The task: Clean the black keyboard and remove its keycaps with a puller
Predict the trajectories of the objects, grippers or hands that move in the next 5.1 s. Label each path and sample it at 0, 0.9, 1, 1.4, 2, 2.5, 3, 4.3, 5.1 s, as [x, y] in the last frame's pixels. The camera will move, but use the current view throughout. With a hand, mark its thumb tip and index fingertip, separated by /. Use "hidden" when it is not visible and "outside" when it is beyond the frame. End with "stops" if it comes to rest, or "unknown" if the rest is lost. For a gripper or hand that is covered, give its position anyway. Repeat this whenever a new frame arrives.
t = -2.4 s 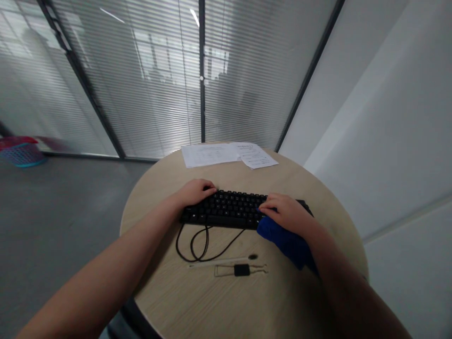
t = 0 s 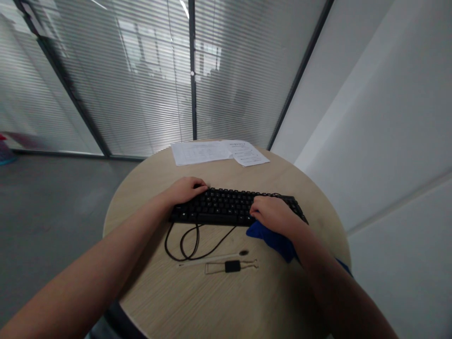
blue cleaning cloth: [281, 245] [341, 230] [348, 238] [305, 255] [306, 257] [307, 259] [310, 255] [311, 257] [315, 254]
right hand: [255, 212]/[255, 218] [425, 185]/[380, 195] [414, 180]/[383, 185] [280, 212]/[277, 213] [280, 214]/[276, 217] [280, 213]/[276, 215] [297, 208]/[292, 211] [293, 214]/[287, 216] [302, 213]/[298, 214]

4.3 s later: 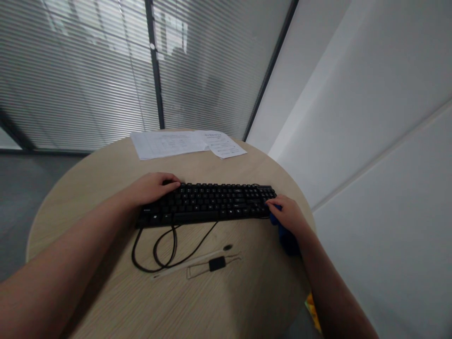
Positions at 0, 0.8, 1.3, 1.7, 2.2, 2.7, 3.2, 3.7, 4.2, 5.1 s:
blue cleaning cloth: [287, 240] [290, 238] [290, 238] [291, 235] [289, 235] [289, 235] [291, 237] [294, 236] [295, 241] [295, 246]
right hand: [270, 204]/[265, 206] [278, 201]/[274, 203] [274, 204]/[270, 206] [285, 199]/[281, 200] [278, 204]/[274, 205] [278, 203]/[273, 204] [290, 209]/[286, 210] [281, 206]/[277, 207] [281, 206]/[277, 206] [287, 213]/[282, 211]

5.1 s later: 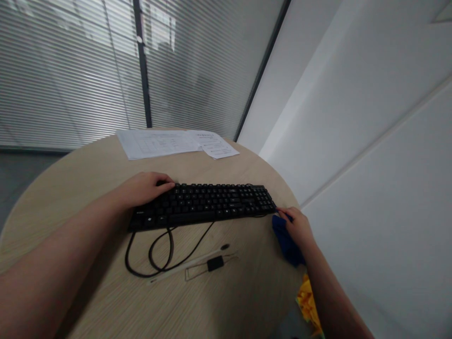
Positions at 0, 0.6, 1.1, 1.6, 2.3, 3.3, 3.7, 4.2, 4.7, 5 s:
blue cleaning cloth: [287, 243] [287, 243] [290, 239] [289, 241] [291, 247] [290, 246] [291, 247] [264, 235] [220, 250] [217, 250]
right hand: [280, 212]/[275, 210] [284, 216]/[282, 210] [289, 200]/[289, 203] [276, 209]/[273, 206] [279, 213]/[270, 207] [276, 209]/[268, 203] [283, 216]/[275, 211] [227, 192]/[221, 190] [147, 231]/[145, 229] [141, 236]/[139, 234]

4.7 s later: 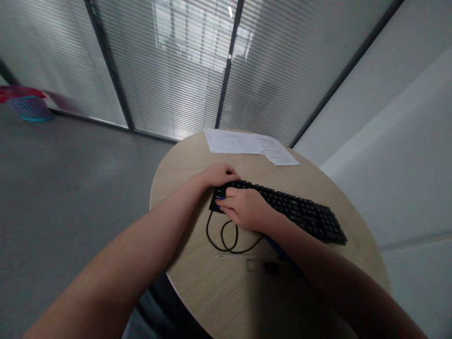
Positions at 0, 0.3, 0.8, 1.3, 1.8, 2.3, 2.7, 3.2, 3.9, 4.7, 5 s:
blue cleaning cloth: [280, 250] [277, 250] [275, 251] [285, 253] [283, 257] [285, 258] [285, 257] [286, 257] [295, 261] [312, 264] [310, 265]
right hand: [223, 208]/[219, 206] [218, 211]/[215, 208] [219, 211]/[213, 208] [238, 203]/[231, 199] [232, 214]/[229, 212] [235, 214]/[230, 212] [237, 213]/[232, 210] [236, 214]/[231, 212] [256, 213]/[251, 212] [281, 225]/[274, 225] [269, 223]/[263, 220]

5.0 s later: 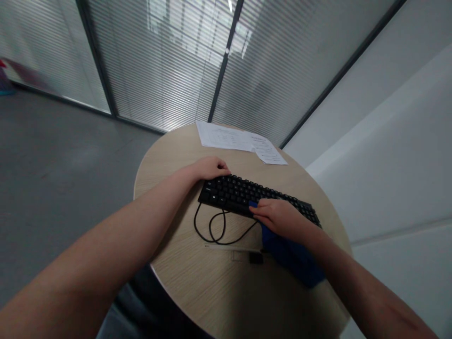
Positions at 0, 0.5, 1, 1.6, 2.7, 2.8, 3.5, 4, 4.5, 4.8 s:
right hand: [255, 217]/[250, 214] [240, 211]/[237, 212] [273, 219]/[266, 218] [276, 214]/[269, 210] [267, 217]/[263, 216] [267, 217]/[263, 216] [270, 218]/[265, 215] [273, 218]/[268, 216] stops

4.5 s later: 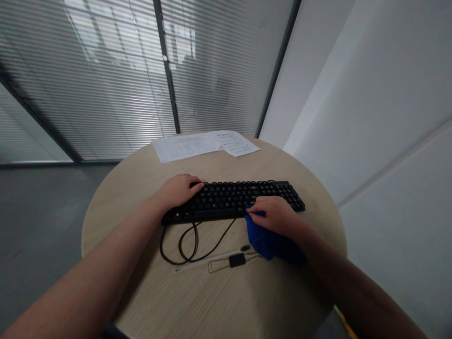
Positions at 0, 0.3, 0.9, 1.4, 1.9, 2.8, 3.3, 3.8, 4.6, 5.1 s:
blue cleaning cloth: [271, 243] [271, 242] [280, 239] [279, 241] [277, 241] [288, 238] [285, 239] [283, 240] [283, 239] [308, 234]
right hand: [250, 214]/[246, 213] [250, 212]/[248, 211] [262, 208]/[258, 209] [259, 211]/[255, 210] [258, 210]/[253, 209] [277, 206]/[273, 208] [266, 210]/[261, 210] [265, 210]/[259, 209] [267, 209]/[264, 210] [323, 202]/[320, 201]

